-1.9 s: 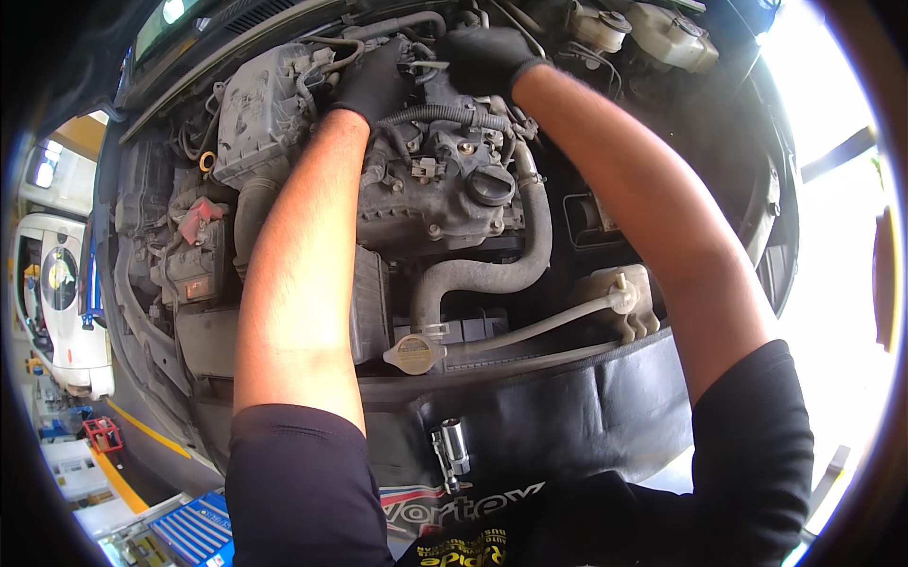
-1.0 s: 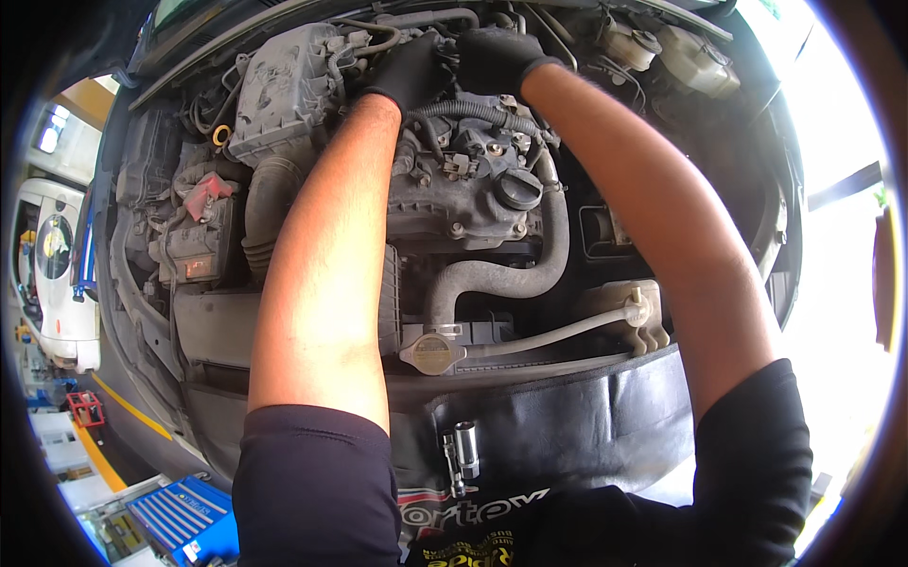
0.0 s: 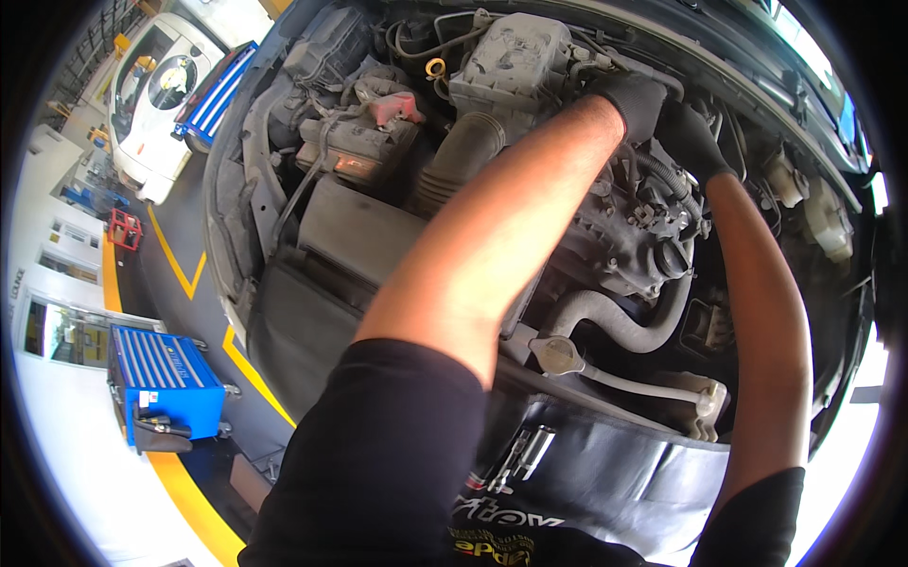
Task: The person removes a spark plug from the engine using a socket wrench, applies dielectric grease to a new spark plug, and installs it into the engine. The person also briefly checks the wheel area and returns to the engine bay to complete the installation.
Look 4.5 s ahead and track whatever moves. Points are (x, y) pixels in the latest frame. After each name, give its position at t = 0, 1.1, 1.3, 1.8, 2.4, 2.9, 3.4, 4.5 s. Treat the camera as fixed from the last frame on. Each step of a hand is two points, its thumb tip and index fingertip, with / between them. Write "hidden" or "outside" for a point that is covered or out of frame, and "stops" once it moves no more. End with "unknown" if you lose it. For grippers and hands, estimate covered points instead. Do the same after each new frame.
left hand: (649, 121)/(653, 105) (627, 310)/(617, 278) (626, 309)/(615, 277) (623, 302)/(612, 280) (622, 300)/(613, 279) (624, 298)/(617, 277) (620, 297)/(608, 279) (620, 296)/(610, 279)
right hand: (653, 121)/(657, 114) (638, 123)/(648, 108) (625, 122)/(647, 119) (622, 115)/(646, 122) (626, 115)/(652, 124) (622, 112)/(650, 116) (624, 114)/(649, 127) (627, 124)/(654, 125)

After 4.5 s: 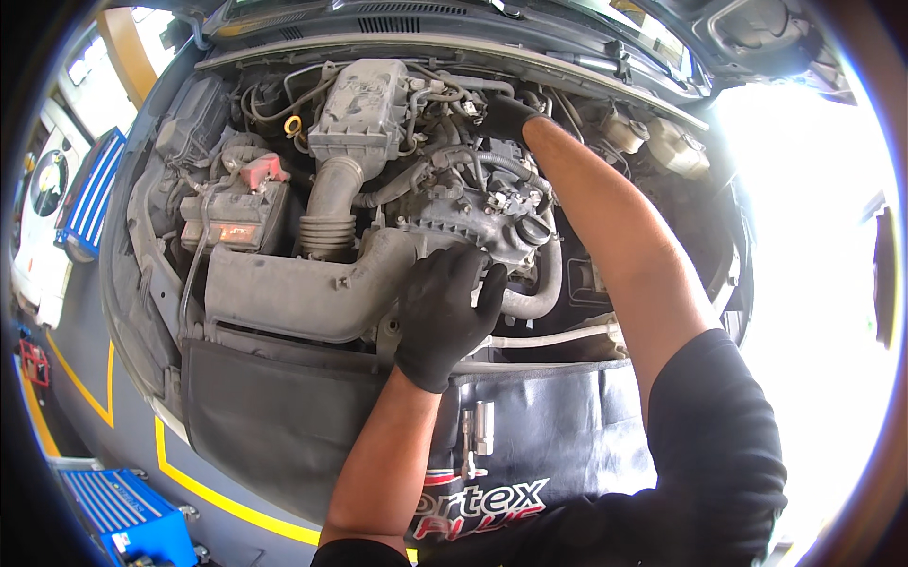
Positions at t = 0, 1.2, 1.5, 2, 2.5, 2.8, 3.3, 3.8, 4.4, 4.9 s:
left hand: (497, 269)/(484, 260) (498, 270)/(483, 260) (496, 269)/(484, 260) (500, 270)/(485, 261) (501, 268)/(489, 255) (501, 268)/(488, 256) (501, 269)/(487, 255) (499, 270)/(483, 261) (478, 126)/(484, 102) (483, 121)/(480, 103)
right hand: (467, 134)/(492, 128) (462, 122)/(489, 134) (470, 128)/(488, 126) (463, 123)/(489, 125) (469, 129)/(488, 125) (470, 128)/(487, 120) (481, 122)/(481, 114) (469, 123)/(491, 117) (496, 147)/(497, 142) (508, 134)/(500, 126)

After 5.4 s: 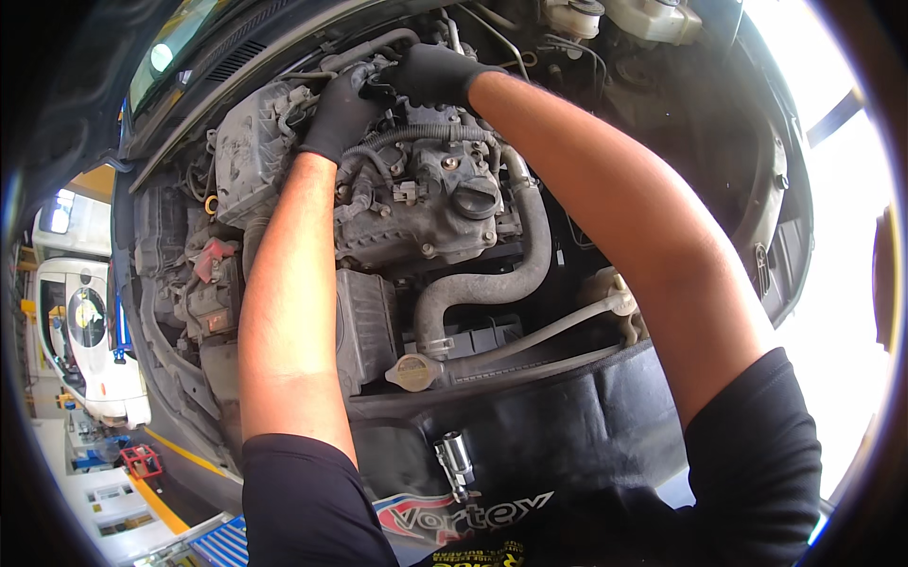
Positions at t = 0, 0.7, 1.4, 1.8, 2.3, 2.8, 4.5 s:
ratchet wrench with blue handle: (389, 85) (446, 262) (518, 479) (514, 471) stops
left hand: (399, 89)/(393, 68) (392, 91)/(370, 76) (382, 93)/(372, 85) (397, 82)/(381, 70) (381, 83)/(364, 71) (378, 89)/(364, 80) (383, 95)/(362, 89)
right hand: (387, 98)/(399, 94) (446, 192)/(440, 168) (494, 454)/(500, 405) (468, 246)/(476, 217) (458, 254)/(466, 238) (446, 265)/(460, 246) (442, 278)/(450, 262)

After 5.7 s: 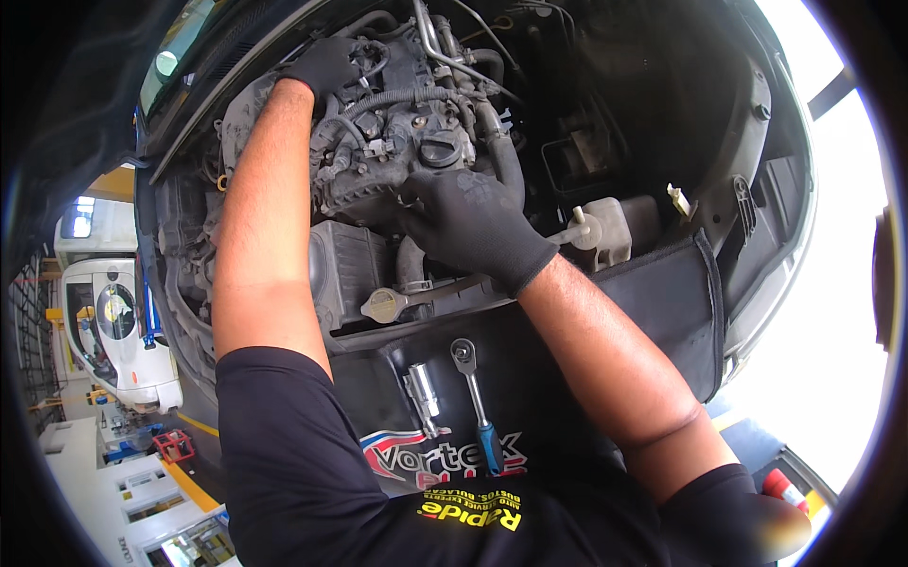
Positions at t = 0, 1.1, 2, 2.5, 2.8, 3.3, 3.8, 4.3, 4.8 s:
left hand: (377, 66)/(355, 57) (360, 54)/(342, 48) (340, 65)/(337, 55) (345, 62)/(339, 48) (356, 59)/(347, 46) (359, 66)/(337, 62) (365, 66)/(355, 51) (355, 62)/(344, 55) (335, 33)/(314, 39)

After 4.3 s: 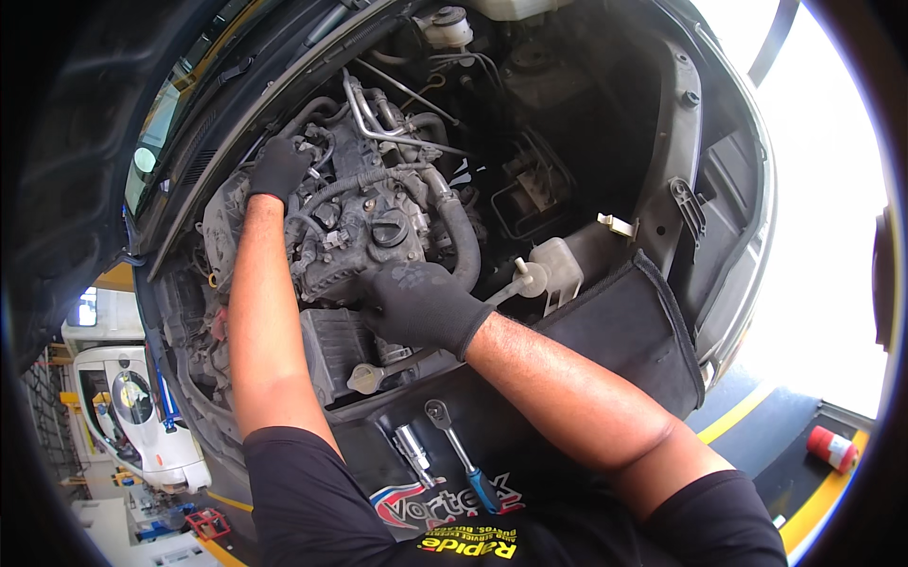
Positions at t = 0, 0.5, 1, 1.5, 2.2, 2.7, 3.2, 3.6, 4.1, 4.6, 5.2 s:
long chrome extension with spark plug socket: (308, 166) (301, 164) (222, 153) (289, 157) (311, 169) (298, 172) hidden hidden hidden hidden hidden
left hand: (308, 157)/(297, 151) (283, 134)/(267, 141) (146, 149)/(154, 159) (244, 129)/(236, 133) (295, 144)/(284, 142) (307, 201)/(275, 190) (310, 308)/(313, 318) (312, 303)/(312, 318) (311, 303)/(308, 312) (307, 305)/(308, 320) (325, 281)/(317, 286)
right hand: (372, 315)/(373, 289) (369, 315)/(368, 293) (367, 315)/(367, 289) (364, 312)/(370, 294) (374, 313)/(375, 288) (372, 312)/(373, 282) (319, 135)/(326, 124) (313, 138)/(319, 123) (329, 142)/(336, 124) (319, 141)/(331, 125) (328, 111)/(331, 107)

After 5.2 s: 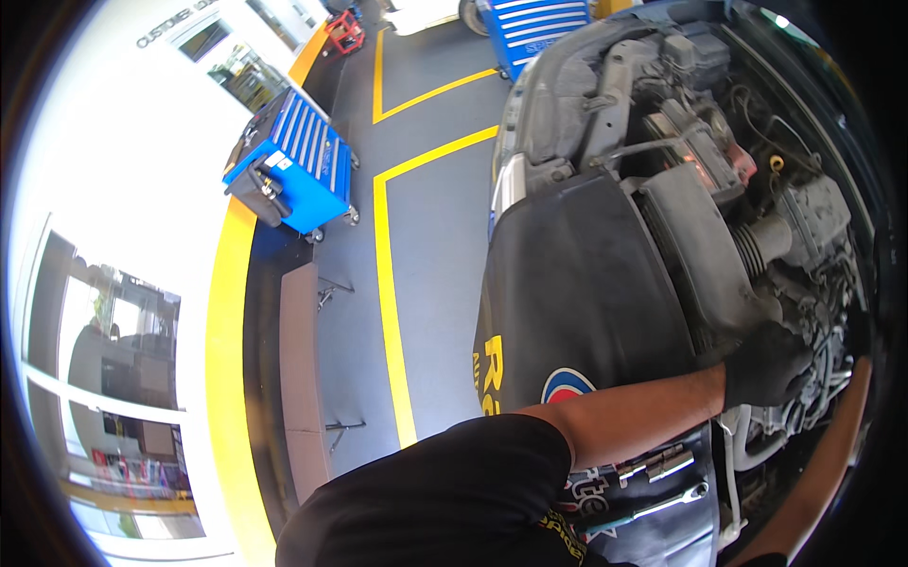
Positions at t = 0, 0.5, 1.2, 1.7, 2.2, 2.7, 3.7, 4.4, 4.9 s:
long chrome extension with spark plug socket: hidden hidden hidden hidden hidden (840, 329) (850, 328) (721, 566) outside
left hand: (801, 378)/(798, 361) (801, 379)/(801, 361) (802, 374)/(789, 363) (800, 372)/(790, 362) (798, 371)/(796, 354) (798, 372)/(791, 358) (797, 371)/(792, 356) (701, 518)/(728, 498) (556, 556)/(574, 547)
right hand: (850, 296)/(851, 297) (855, 282)/(857, 276) (846, 302)/(851, 312) (850, 307)/(851, 311) (848, 304)/(848, 312) (845, 304)/(850, 309) (864, 310)/(866, 316) outside outside

